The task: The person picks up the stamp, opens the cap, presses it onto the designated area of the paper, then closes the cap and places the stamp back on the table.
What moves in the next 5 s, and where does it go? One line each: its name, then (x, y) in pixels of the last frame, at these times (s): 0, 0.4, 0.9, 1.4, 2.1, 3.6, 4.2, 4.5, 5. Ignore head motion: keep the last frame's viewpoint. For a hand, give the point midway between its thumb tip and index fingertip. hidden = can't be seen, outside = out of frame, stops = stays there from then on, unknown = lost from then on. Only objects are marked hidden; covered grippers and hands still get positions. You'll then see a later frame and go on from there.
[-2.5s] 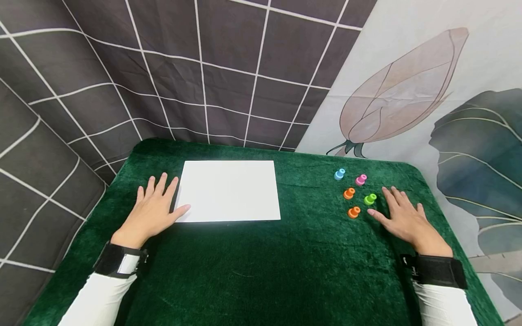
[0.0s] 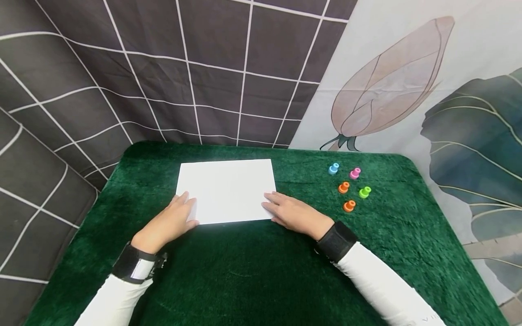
white sheet of paper: (227, 191) (237, 191) (255, 191) (273, 193) stops
small blue stamp: (334, 168) (334, 168) (334, 168) (334, 168) (334, 168) (332, 170) (326, 164) (319, 164) (303, 180)
blue stamp cap: hidden hidden hidden hidden hidden hidden hidden (312, 166) (294, 180)
left hand: (198, 211) (209, 210) (228, 208) (246, 210) (251, 210) (261, 211) (259, 203) (261, 198) (278, 188)
right hand: (269, 212) (276, 212) (293, 215) (310, 217) (315, 211) (335, 172) (330, 164) (322, 166) (307, 182)

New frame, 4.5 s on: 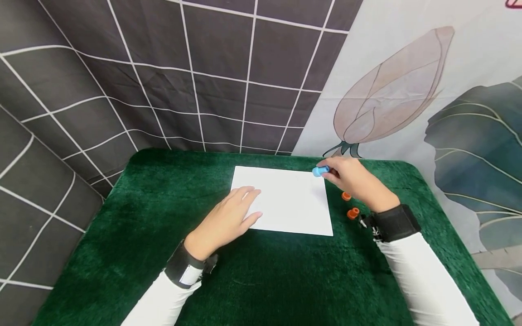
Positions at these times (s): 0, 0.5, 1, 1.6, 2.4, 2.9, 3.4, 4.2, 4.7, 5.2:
small blue stamp: (321, 170) (305, 187) (294, 192) (290, 195) (290, 196) (319, 186) (303, 184) (256, 175) (248, 178) (244, 180)
blue stamp cap: (315, 172) (297, 187) (285, 192) (281, 195) (280, 196) (258, 184) (242, 172) (230, 168) (226, 167) (225, 167)
left hand: (264, 204) (281, 195) (290, 192) (286, 196) (287, 197) (262, 184) (246, 174) (232, 168) (229, 167) (227, 167)
right hand: (325, 172) (309, 188) (298, 194) (295, 198) (293, 198) (324, 187) (305, 185) (256, 177) (249, 177) (246, 180)

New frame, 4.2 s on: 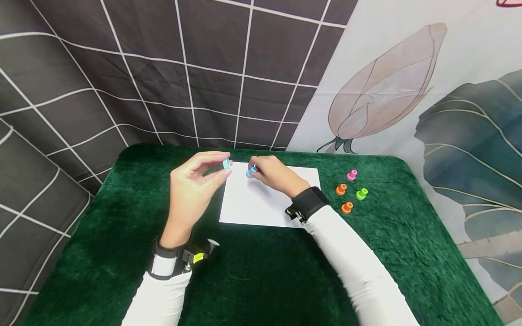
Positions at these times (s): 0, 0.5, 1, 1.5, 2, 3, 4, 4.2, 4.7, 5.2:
small blue stamp: (251, 171) (243, 174) (240, 176) (239, 177) (244, 165) (271, 183) (272, 183) (272, 184) (270, 186) (264, 189)
blue stamp cap: (227, 164) (223, 163) (222, 163) (223, 163) (218, 162) (257, 183) (262, 184) (262, 184) (260, 187) (255, 192)
left hand: (230, 164) (226, 163) (224, 163) (225, 164) (222, 162) (261, 184) (267, 186) (268, 186) stops
right hand: (251, 173) (244, 173) (241, 176) (239, 177) (245, 168) (276, 185) (275, 185) (275, 185) (273, 187) (268, 189)

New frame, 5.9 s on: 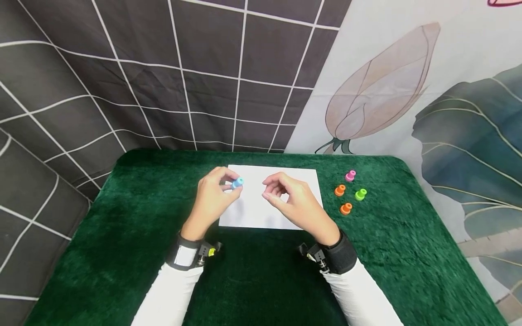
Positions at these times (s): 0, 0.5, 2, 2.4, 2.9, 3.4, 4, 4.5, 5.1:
small blue stamp: (237, 183) (184, 168) (158, 179) stops
small orange stamp: (340, 190) (340, 190) (340, 191) (339, 190) (326, 185) (294, 181) (282, 181) stops
orange stamp cap: hidden hidden hidden hidden (320, 189) (287, 183) (273, 181) stops
left hand: (241, 183) (188, 166) (165, 168) (181, 164) (214, 173) (256, 182) (279, 183) stops
right hand: (267, 191) (287, 189) (342, 191) (341, 194) (327, 187) (299, 184) (287, 183) stops

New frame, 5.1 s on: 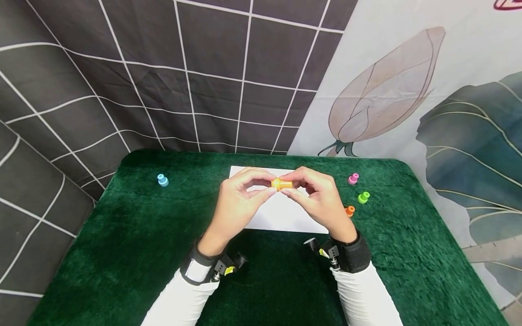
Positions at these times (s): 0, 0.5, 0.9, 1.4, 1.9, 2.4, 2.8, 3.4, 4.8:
small orange stamp: (283, 184) (283, 185) (299, 179) (285, 179) (269, 172) (261, 174) (260, 178) (259, 180) (272, 167)
orange stamp cap: (273, 184) (273, 184) (248, 171) (232, 167) (227, 165) (224, 165) (224, 165) (225, 166) (235, 169)
left hand: (279, 185) (278, 183) (253, 171) (238, 167) (231, 164) (229, 163) (229, 163) (230, 164) (241, 169)
right hand: (286, 187) (288, 188) (299, 180) (286, 182) (268, 175) (262, 176) (261, 180) (262, 182) (274, 170)

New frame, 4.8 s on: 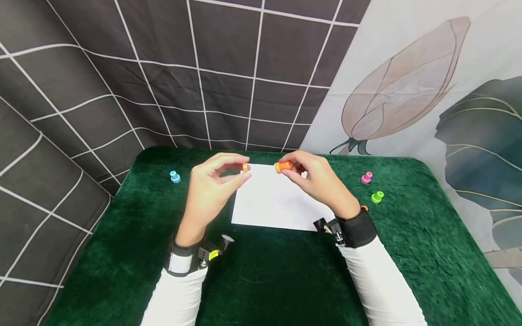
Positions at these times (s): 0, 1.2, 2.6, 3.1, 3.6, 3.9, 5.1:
small orange stamp: (283, 166) (286, 181) (277, 188) (257, 178) (215, 165) (206, 167) (201, 176)
orange stamp cap: (245, 168) (276, 182) (268, 190) hidden hidden hidden hidden
left hand: (252, 167) (283, 183) (279, 193) (261, 179) (221, 165) (211, 166) (205, 171)
right hand: (285, 169) (290, 185) (281, 192) (282, 188) (293, 184) (305, 184) (364, 203)

